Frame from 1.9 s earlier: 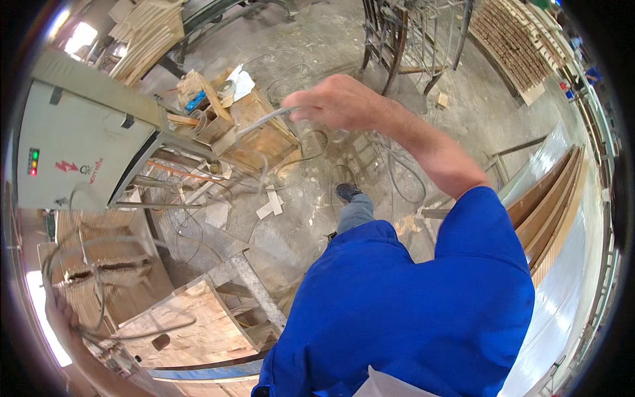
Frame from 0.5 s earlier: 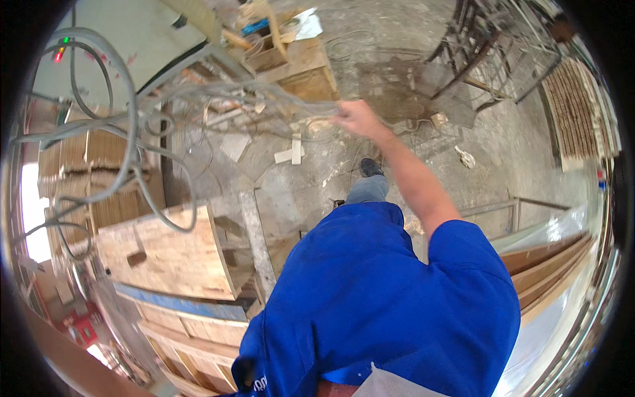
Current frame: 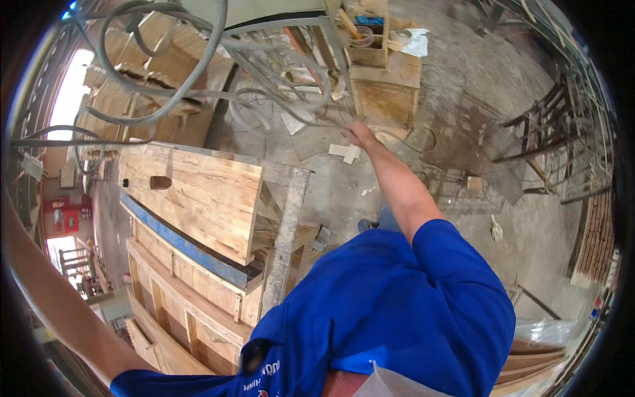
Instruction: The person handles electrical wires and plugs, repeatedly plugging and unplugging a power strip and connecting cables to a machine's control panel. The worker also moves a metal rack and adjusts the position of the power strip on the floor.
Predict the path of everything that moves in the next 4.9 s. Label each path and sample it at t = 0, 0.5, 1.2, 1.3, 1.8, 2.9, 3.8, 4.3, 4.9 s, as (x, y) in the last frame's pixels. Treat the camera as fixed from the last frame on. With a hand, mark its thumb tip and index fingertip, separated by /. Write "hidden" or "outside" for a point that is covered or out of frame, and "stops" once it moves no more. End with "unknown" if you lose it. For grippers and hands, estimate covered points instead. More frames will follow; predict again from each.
long grey extension cable with white plug: (184, 84) (199, 110) (183, 60) (182, 61) (186, 77) (192, 71) (203, 58) (195, 75) (230, 95)
right hand: (348, 135)/(352, 128) (473, 137)/(473, 133) (405, 40)/(419, 43) (348, 37)/(363, 37) (233, 45)/(242, 44) (182, 62)/(191, 65) (154, 60)/(169, 46) (178, 93)/(185, 82) (236, 112)/(247, 116)

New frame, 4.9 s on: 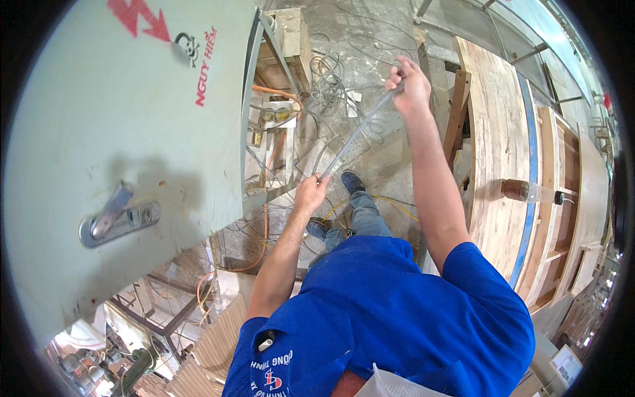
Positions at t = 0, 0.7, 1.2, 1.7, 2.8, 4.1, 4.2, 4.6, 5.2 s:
long grey extension cable with white plug: (347, 144) (322, 173) (312, 158) (317, 110) (319, 169) (323, 190) stops
power strip in wooden box: hidden hidden (376, 106) (349, 122) (305, 184) (270, 147) (270, 148) (269, 150) (288, 140)
left hand: (330, 175)/(323, 182) (312, 178)/(323, 193) (298, 209)/(300, 214) (310, 139)/(301, 128) (316, 188)/(321, 189) (332, 233)/(331, 226) (331, 234)/(329, 227) (328, 232)/(327, 225) (328, 235)/(329, 231)
right hand: (406, 64)/(402, 61) (363, 165)/(366, 168) (367, 123)/(369, 121) (354, 133)/(348, 131) (326, 199)/(320, 197) (277, 155)/(270, 140) (277, 156)/(270, 141) (277, 159)/(272, 143) (293, 151)/(291, 133)

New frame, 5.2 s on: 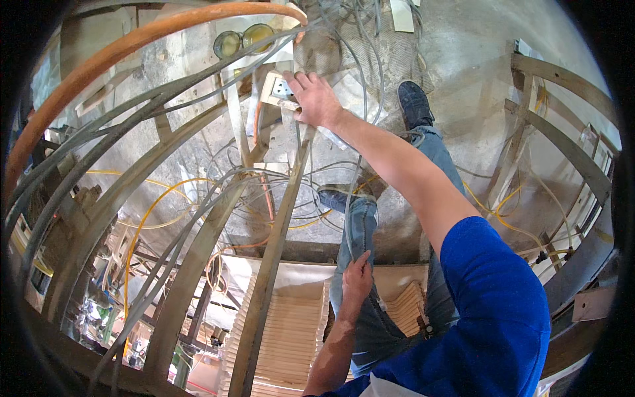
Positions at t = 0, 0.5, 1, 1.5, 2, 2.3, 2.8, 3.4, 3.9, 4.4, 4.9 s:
long grey extension cable with white plug: (357, 169) (363, 166) (323, 158) (364, 63) outside outside outside outside outside outside outside
power strip in wooden box: (283, 90) (303, 101) (401, 110) (340, 161) (365, 159) (398, 119) (369, 50) (366, 41) (422, 30) outside hidden
left hand: (369, 265)/(369, 254) (373, 269)/(377, 259) (336, 264)/(344, 249) (324, 180)/(304, 160) (360, 187)/(325, 152) (408, 142)/(351, 102) (370, 22)/(315, 54) (365, 10)/(318, 45) outside/(333, 21) outside/(259, 367) unknown
right hand: (296, 110)/(288, 75) (312, 124)/(312, 86) (393, 130)/(415, 101) (345, 200)/(361, 126) (448, 22)/(439, 12) (457, 10)/(461, 11) outside outside/(471, 2) outside unknown

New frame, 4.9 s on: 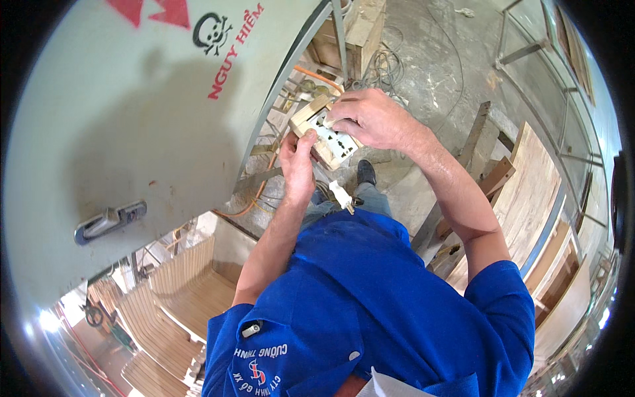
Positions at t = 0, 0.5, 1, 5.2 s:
long grey extension cable with white plug: (322, 181) (321, 201) (311, 215) (336, 179)
power strip in wooden box: (325, 134) (310, 171) (307, 185) (332, 152)
grey cable with beige plug: (328, 120) (298, 165) hidden hidden
grey cabinet door with danger sign: (149, 109) (149, 109) outside outside
left hand: (308, 131)/(310, 125) (304, 169)/(301, 161) (287, 193)/(292, 187) (318, 163)/(316, 151)
right hand: (337, 127)/(337, 118) (307, 166)/(304, 154) (114, 189)/(111, 156) (498, 94)/(504, 80)

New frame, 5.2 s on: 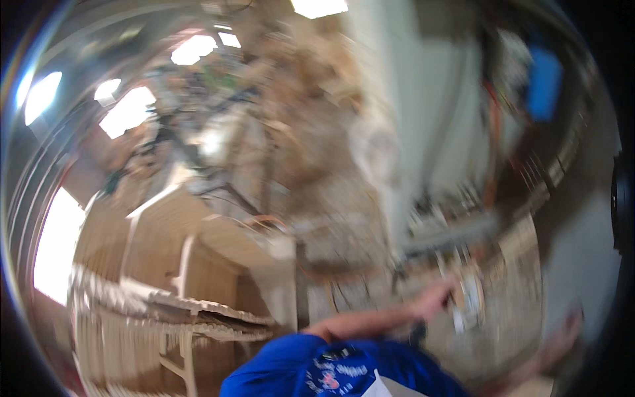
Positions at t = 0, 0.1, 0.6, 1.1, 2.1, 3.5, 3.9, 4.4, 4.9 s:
long grey extension cable with white plug: (455, 313) (451, 312) (415, 306) (394, 309) (404, 312) (409, 311) (408, 313) (417, 301) (422, 298)
power strip in wooden box: (469, 296) (466, 287) (436, 286) (420, 283) (429, 286) (429, 283) (428, 282) (440, 279) (443, 276)
grey cable with beige plug: hidden hidden (436, 273) (416, 270) (427, 273) (426, 271) (425, 270) (440, 264) (445, 262)
grey cabinet door with danger sign: (580, 238) (589, 249) (580, 270) stops
grey cable with small white plug: hidden hidden (441, 202) (441, 202) (432, 200) (412, 200) (427, 216) (454, 270) (454, 269)
left hand: (456, 295)/(461, 288) (450, 286)/(455, 284) (425, 277)/(431, 280) (404, 276)/(413, 276) (414, 278)/(417, 279) (415, 278)/(417, 279) (413, 277)/(416, 278) (429, 264)/(432, 268) (434, 263)/(433, 267)
right hand: (565, 311)/(571, 304) (548, 292)/(552, 285) (487, 224)/(487, 219) (453, 204)/(453, 196) (431, 197)/(432, 194) (411, 205)/(408, 202) (433, 215)/(434, 208) (460, 275)/(459, 270) (461, 269)/(460, 265)

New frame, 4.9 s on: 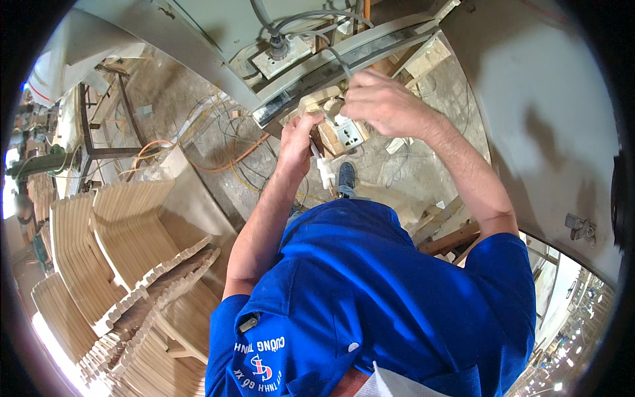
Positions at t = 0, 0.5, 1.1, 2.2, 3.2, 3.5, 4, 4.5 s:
long grey extension cable with white plug: (320, 161) (324, 170) (319, 129) (330, 186) (326, 173) (325, 174) (332, 173) (320, 172)
power strip in wooden box: (336, 126) (338, 148) (333, 108) (347, 162) (341, 148) (340, 149) (339, 148) (338, 160)
grey cable with beige plug: (332, 107) (334, 102) (334, 97) hidden (344, 136) (344, 137) hidden hidden
grey cable with small white plug: (340, 116) (336, 27) (326, 29) (369, 100) (355, 150) (352, 149) (348, 154) (338, 157)
left hand: (316, 113)/(320, 118) (330, 136)/(325, 123) (328, 100)/(326, 89) (343, 165)/(349, 144) (328, 137)/(331, 125) (330, 138)/(331, 126) (332, 138)/(332, 129) (330, 137)/(340, 128)
right hand: (355, 113)/(351, 108) (345, 33)/(344, 24) (334, 40)/(332, 33) (362, 108)/(358, 113) (371, 160)/(363, 149) (365, 156)/(361, 150) (358, 159)/(353, 152) (331, 173)/(318, 166)

